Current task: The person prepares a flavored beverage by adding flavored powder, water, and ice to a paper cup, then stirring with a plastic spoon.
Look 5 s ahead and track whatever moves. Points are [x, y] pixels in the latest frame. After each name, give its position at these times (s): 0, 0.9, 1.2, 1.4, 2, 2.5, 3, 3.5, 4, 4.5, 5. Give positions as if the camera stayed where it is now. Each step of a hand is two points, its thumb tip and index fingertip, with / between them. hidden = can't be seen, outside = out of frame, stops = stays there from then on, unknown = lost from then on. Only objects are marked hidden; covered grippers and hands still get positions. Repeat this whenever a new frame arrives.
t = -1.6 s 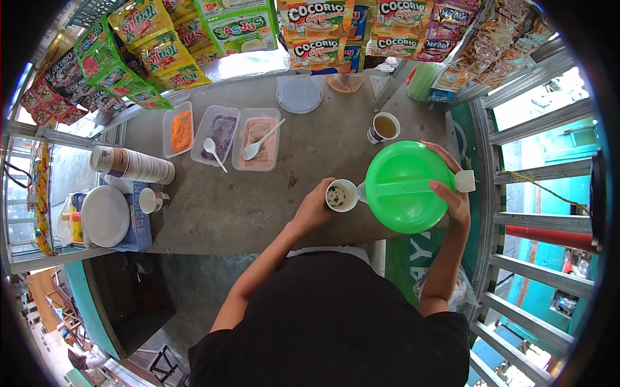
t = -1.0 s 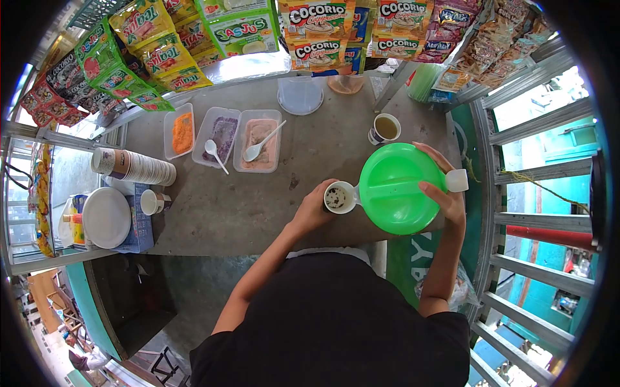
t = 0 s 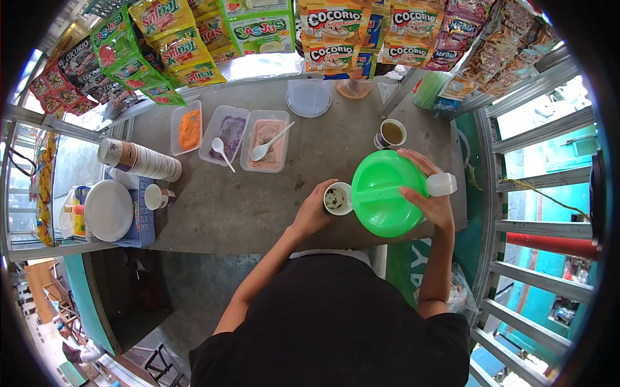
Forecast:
plastic pitcher with green lid: [395, 193] [389, 196] [388, 196] [389, 195] [388, 194] [394, 191] [444, 183] [458, 188] stops
paper cup with powdered drink mix: [337, 198] [333, 199] [332, 198] [332, 198] [330, 198] [339, 195] [363, 188] [325, 197] [294, 203] [233, 211] [206, 227]
left hand: [337, 211]/[336, 180] [327, 212]/[330, 181] [327, 213]/[329, 180] [329, 211]/[329, 180] [328, 210]/[329, 180] [340, 208]/[338, 176] [362, 204]/[361, 168] [328, 209]/[323, 179] [304, 213]/[291, 186] [241, 220]/[229, 195] [211, 234]/[201, 210]
right hand: [400, 190]/[402, 154] [384, 194]/[386, 160] [383, 193]/[386, 160] [384, 193]/[388, 159] [383, 191]/[387, 158] [400, 186]/[402, 153] [473, 179]/[465, 148] [503, 182]/[489, 157] [498, 213]/[495, 207] [307, 179]/[313, 172] [155, 205]/[155, 196]

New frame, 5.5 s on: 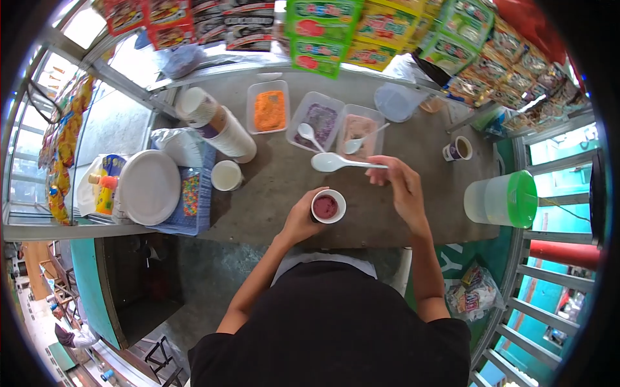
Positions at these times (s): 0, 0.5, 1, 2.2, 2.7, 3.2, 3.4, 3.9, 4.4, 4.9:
paper cup with powdered drink mix: [327, 206] [406, 198] [411, 197] stops
white plastic spoon: [344, 163] [429, 197] [423, 206] [425, 194] [426, 193] [427, 193] [424, 204] [424, 200] stops
left hand: [329, 220]/[327, 189] [410, 208]/[405, 185] [410, 212]/[409, 178] [407, 211]/[407, 172] [410, 210]/[409, 172] [414, 211]/[411, 178] [413, 211]/[411, 185] stops
right hand: [389, 161]/[369, 160] [438, 218]/[436, 206] [430, 217]/[430, 211] [431, 205]/[433, 202] stops

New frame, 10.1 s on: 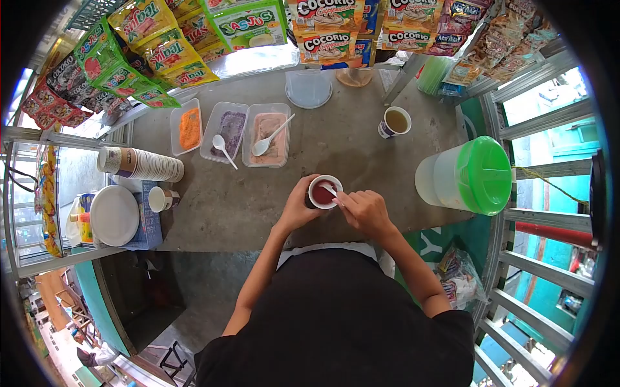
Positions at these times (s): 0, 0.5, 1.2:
white plastic spoon: [330, 191] [328, 204] [329, 194]
right hand: [338, 204]/[341, 199] [334, 213]/[340, 212] [337, 208]/[342, 207]

